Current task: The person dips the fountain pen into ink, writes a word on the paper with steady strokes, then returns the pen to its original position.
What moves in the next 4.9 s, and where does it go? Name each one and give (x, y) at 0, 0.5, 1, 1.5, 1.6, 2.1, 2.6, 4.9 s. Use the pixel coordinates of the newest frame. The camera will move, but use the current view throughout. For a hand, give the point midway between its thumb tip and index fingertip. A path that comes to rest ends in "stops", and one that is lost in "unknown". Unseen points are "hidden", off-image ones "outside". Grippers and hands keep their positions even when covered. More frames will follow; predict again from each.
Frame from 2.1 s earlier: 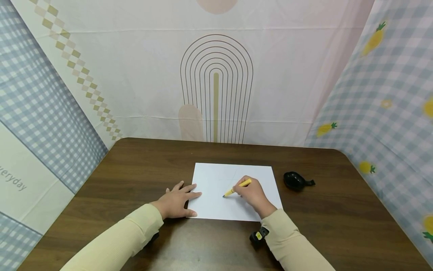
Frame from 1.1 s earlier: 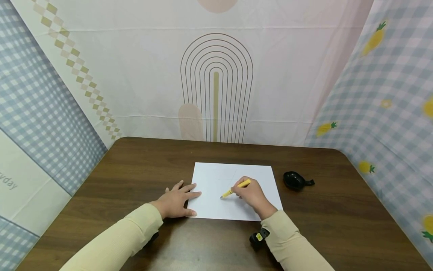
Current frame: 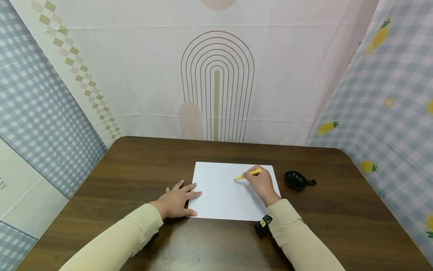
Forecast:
yellow fountain pen: (248, 175) (246, 174) (247, 174) (250, 177) (250, 178) (252, 180) (254, 182) (268, 194)
right hand: (247, 174) (246, 173) (246, 174) (249, 176) (250, 177) (252, 180) (254, 183) (267, 194)

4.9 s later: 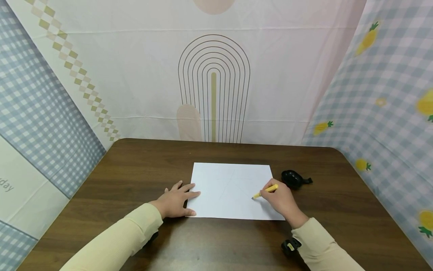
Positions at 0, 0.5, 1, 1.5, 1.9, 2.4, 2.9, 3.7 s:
yellow fountain pen: (265, 192) (268, 193) (269, 195) (270, 196) (272, 192) (275, 188) (282, 182) (293, 177)
right hand: (264, 193) (267, 194) (268, 196) (269, 196) (270, 193) (273, 188) (278, 181) (290, 174)

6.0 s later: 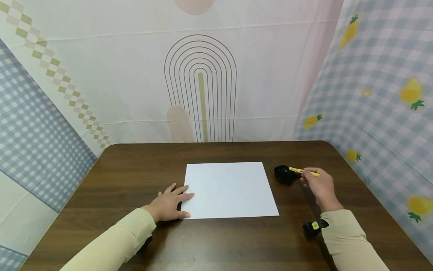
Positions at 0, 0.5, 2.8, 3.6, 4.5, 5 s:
right hand: (305, 170) (306, 173) (307, 179) stops

